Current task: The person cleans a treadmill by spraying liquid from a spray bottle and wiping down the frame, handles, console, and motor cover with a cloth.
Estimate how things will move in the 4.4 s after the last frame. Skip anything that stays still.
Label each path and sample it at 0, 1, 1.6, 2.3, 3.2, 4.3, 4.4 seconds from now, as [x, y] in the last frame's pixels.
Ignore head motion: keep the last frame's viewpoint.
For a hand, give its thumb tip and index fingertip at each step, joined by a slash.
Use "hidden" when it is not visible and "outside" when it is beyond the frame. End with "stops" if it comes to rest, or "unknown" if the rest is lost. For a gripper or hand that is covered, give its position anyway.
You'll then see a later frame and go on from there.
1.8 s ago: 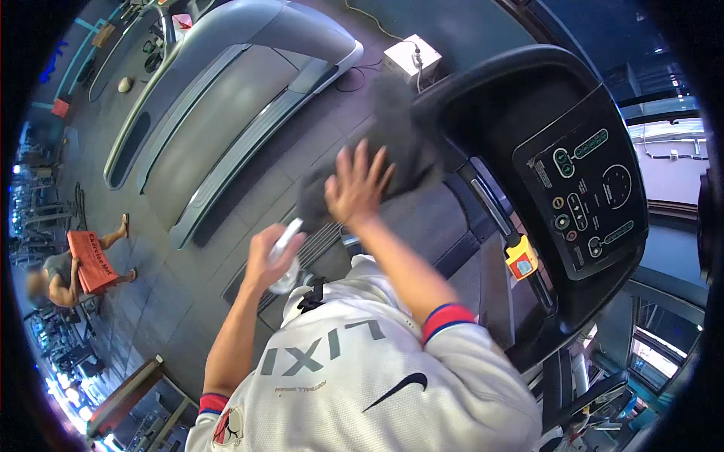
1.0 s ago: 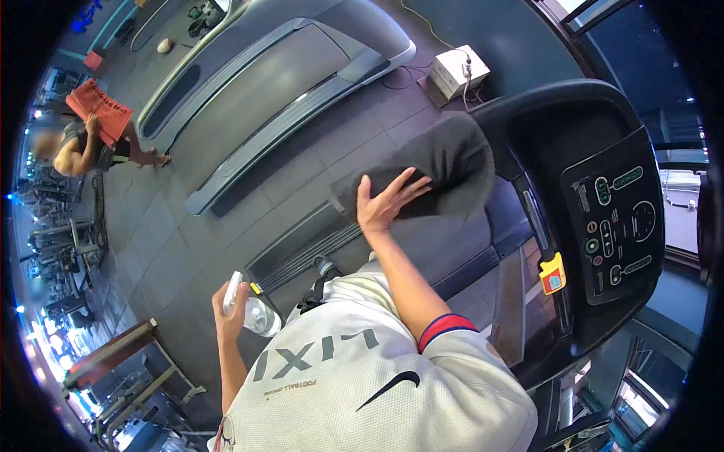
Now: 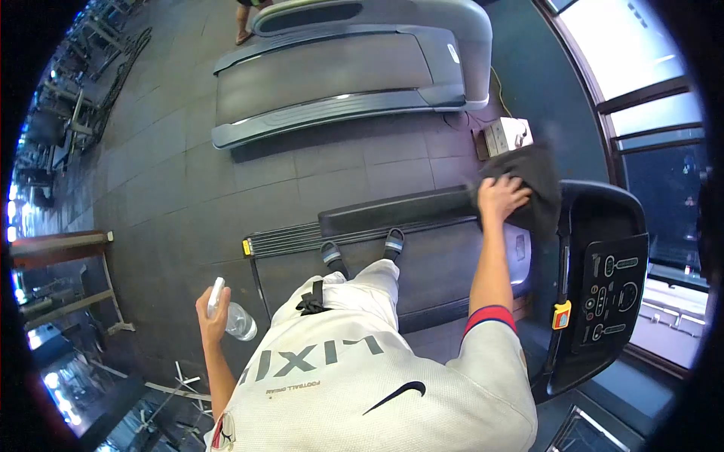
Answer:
dark gray cloth: [526, 186] [316, 216] [355, 214] [464, 184] [329, 217] [340, 216] [349, 213]
clear spray bottle with white nozzle: [232, 315] [233, 332] [268, 319] [365, 322] [272, 317] [291, 302] [289, 302]
left hand: [227, 290]/[225, 299] [223, 309]/[225, 316] [263, 292]/[260, 301] [367, 303]/[360, 302] [284, 307]/[280, 304] [307, 298]/[302, 293] [305, 299]/[300, 294]
right hand: [491, 179]/[512, 174] [324, 232]/[311, 216] [351, 236]/[337, 211] [417, 189]/[423, 190] [313, 217]/[330, 208] [350, 249]/[332, 230] [369, 259]/[353, 234]

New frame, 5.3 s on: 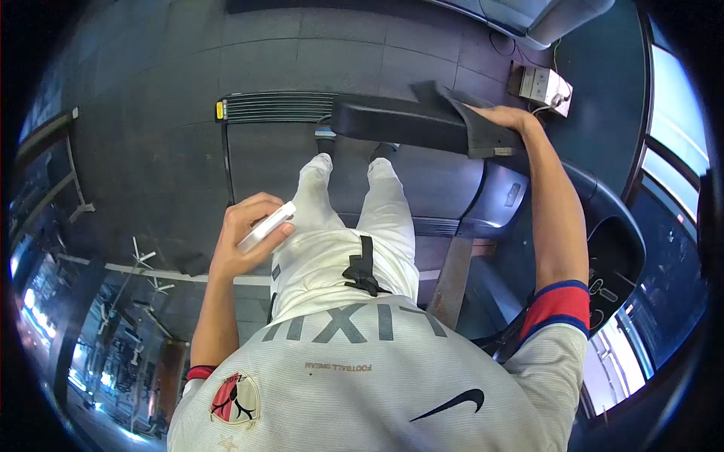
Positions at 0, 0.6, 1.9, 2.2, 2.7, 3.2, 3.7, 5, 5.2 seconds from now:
dark gray cloth: [473, 122] [367, 98] [628, 238] [634, 263] [608, 225] [583, 330] [582, 346] [582, 235] [612, 256]
clear spray bottle with white nozzle: [265, 231] [260, 229] [599, 273] [613, 276] [635, 276] [629, 281] [608, 240] [637, 207] [640, 212]
left hand: [291, 227]/[286, 217] [282, 224]/[278, 212] [604, 272]/[598, 259] [618, 278]/[612, 263] [643, 281]/[633, 262] [636, 288]/[632, 277] [615, 255]/[613, 240] [648, 197]/[638, 174] [648, 205]/[636, 191]
right hand: [457, 108]/[463, 116] [332, 132]/[348, 93] [630, 214]/[636, 239] [644, 240]/[642, 264] [613, 222]/[602, 215] [573, 366]/[579, 359] [580, 374]/[582, 363] [598, 219]/[599, 226] [615, 234]/[613, 237]

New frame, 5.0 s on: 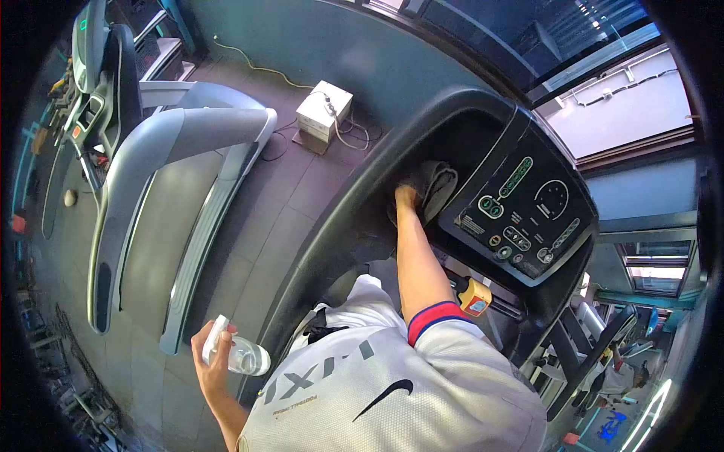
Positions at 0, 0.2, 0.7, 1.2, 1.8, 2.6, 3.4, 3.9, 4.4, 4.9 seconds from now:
dark gray cloth: [430, 189] [468, 141] [422, 219] [385, 228] [408, 227] [471, 117] [462, 108] [354, 234] [427, 245] [439, 261]
clear spray bottle with white nozzle: [238, 353] [241, 349] [242, 347] [261, 347] [247, 367] [260, 353] [266, 364] [238, 367] [252, 379] [361, 373]
left hand: [226, 333]/[221, 326] [235, 329]/[236, 329] [240, 327]/[240, 327] [254, 322]/[253, 325] [235, 346]/[236, 345] [244, 332]/[239, 326] [246, 346]/[250, 344] [227, 350]/[229, 348] [240, 364]/[237, 357] [346, 362]/[331, 347]
right hand: [413, 158]/[428, 150] [432, 138]/[443, 132] [397, 230]/[401, 233] [351, 242]/[358, 226] [404, 216]/[408, 213] [467, 83]/[481, 88] [428, 85]/[443, 91] [354, 262]/[358, 238] [428, 232]/[439, 223] [445, 256]/[445, 234]

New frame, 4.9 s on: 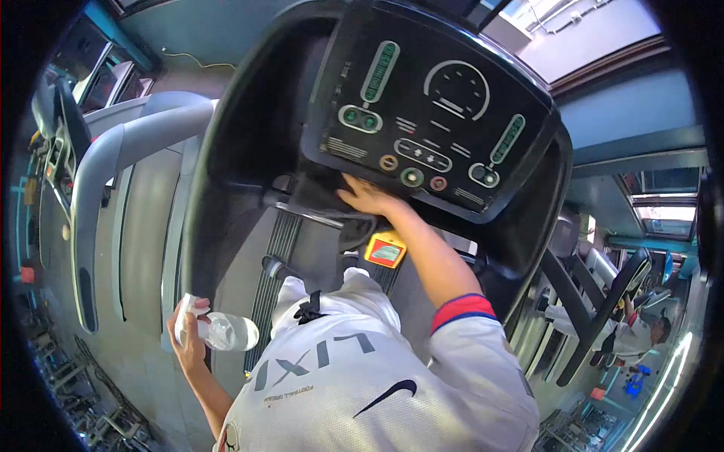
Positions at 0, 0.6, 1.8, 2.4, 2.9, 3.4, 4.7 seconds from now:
dark gray cloth: [337, 203] [392, 218] [328, 209] [536, 256] [560, 223] [401, 47] [362, 168]
clear spray bottle with white nozzle: [218, 330] [263, 332] [180, 325] [340, 219] [408, 166] [292, 277] [189, 306]
left hand: [187, 313]/[190, 300] [233, 343]/[242, 321] [159, 315]/[175, 303] [384, 173]/[360, 180] [443, 110]/[427, 121] [270, 238]/[276, 241] [172, 282]/[181, 283]
right hand: [338, 196]/[344, 172] [393, 215]/[391, 200] [349, 224]/[353, 216] [571, 275]/[561, 257] [564, 238]/[576, 235] [344, 63]/[355, 41] [337, 182]/[333, 167]

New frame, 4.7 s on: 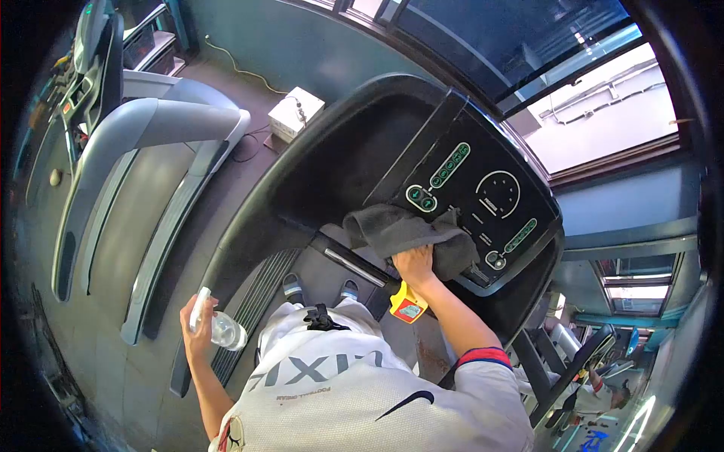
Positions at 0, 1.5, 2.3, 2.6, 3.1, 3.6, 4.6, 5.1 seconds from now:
dark gray cloth: [409, 237] [557, 255] [505, 258] [487, 305] [369, 236] [407, 263] [489, 311] [483, 347]
clear spray bottle with white nozzle: [219, 327] [334, 348] [355, 331] [350, 326] [258, 333] [247, 314] [431, 376] [438, 354]
left hand: [207, 299]/[211, 301] [329, 326]/[313, 312] [354, 302]/[343, 301] [351, 301]/[337, 290] [251, 311]/[249, 313] [255, 300]/[250, 299] [440, 378]/[435, 371] [463, 343]/[448, 341]
right hand: [386, 244]/[385, 230] [543, 251]/[554, 242] [482, 260]/[484, 254] [474, 305]/[476, 301] [359, 237]/[360, 235] [410, 262]/[411, 259] [492, 322]/[495, 317] [462, 361]/[486, 345]

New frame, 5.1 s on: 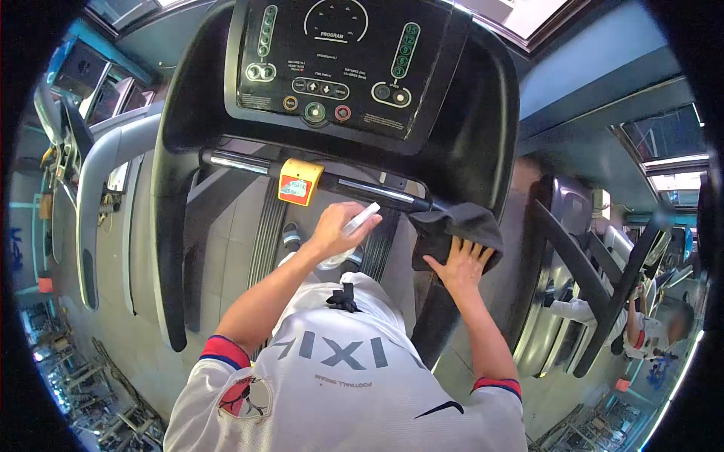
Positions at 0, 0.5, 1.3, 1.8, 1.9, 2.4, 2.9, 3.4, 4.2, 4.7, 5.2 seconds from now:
dark gray cloth: [455, 234] [341, 163] [213, 162] [203, 163] [213, 165] [235, 192] [487, 362] [446, 315] [447, 303] [390, 409] [422, 351]
clear spray bottle with white nozzle: [345, 240] [258, 257] [172, 271] [156, 272] [155, 270] [161, 268] [284, 276] [383, 287] [268, 383] [264, 427] [353, 442]
left hand: [379, 218]/[364, 222] [274, 237]/[266, 247] [176, 254]/[177, 262] [158, 254]/[159, 265] [157, 254]/[159, 262] [166, 252]/[166, 259] [314, 281]/[310, 275] [413, 285]/[402, 279] [266, 368]/[266, 368] [261, 419]/[263, 419] [362, 445]/[360, 438]
right hand: [428, 258]/[459, 231] [328, 195]/[331, 170] [196, 165]/[214, 150] [188, 166]/[202, 145] [197, 188]/[201, 164] [221, 200]/[228, 196] [476, 433]/[494, 402] [424, 315]/[447, 301] [427, 316]/[442, 298] [379, 417]/[386, 408] [417, 358]/[421, 347]

